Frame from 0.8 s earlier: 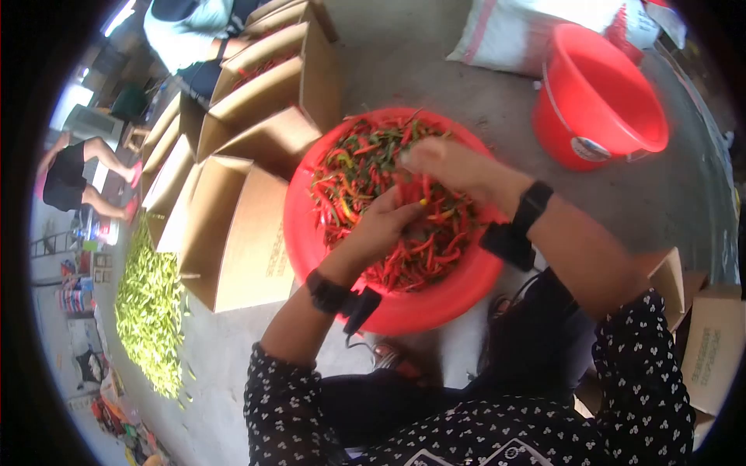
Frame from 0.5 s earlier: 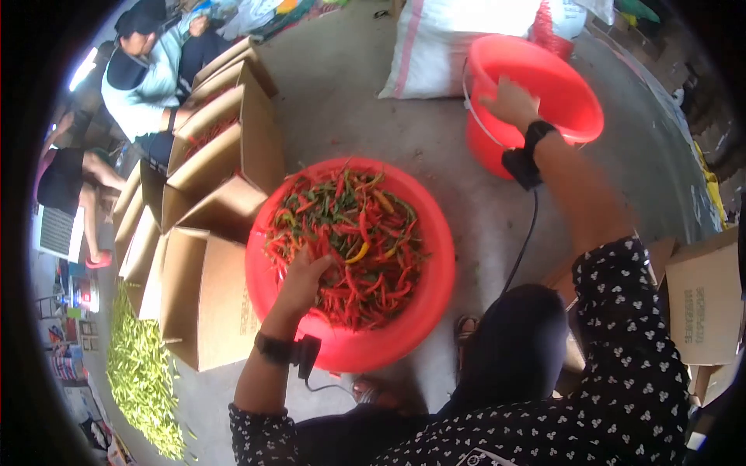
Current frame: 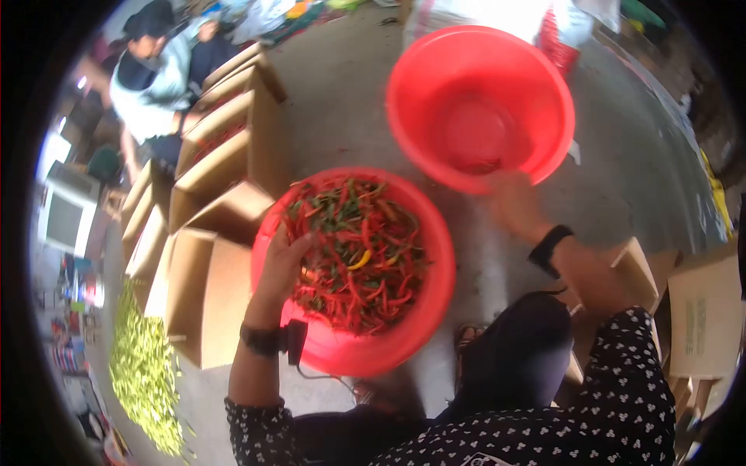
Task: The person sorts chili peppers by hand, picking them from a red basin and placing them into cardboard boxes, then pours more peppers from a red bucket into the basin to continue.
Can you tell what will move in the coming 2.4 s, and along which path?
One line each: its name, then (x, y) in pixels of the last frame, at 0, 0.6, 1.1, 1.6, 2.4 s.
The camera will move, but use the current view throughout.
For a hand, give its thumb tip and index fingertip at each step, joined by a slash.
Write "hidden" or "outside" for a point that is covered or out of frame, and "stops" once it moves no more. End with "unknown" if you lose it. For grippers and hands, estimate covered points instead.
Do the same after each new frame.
red plastic bucket: (480, 111) (478, 138) (461, 119) (329, 190) (370, 119)
handful of red chili peppers: (297, 226) (156, 280) (168, 288) (185, 258) (165, 292)
left hand: (312, 233)/(314, 223) (164, 275)/(169, 277) (172, 282)/(177, 285) (193, 255)/(199, 256) (175, 292)/(173, 288)
right hand: (496, 197)/(491, 187) (536, 156)/(540, 137) (517, 87)/(514, 77) (388, 362)/(385, 363) (402, 98)/(405, 88)

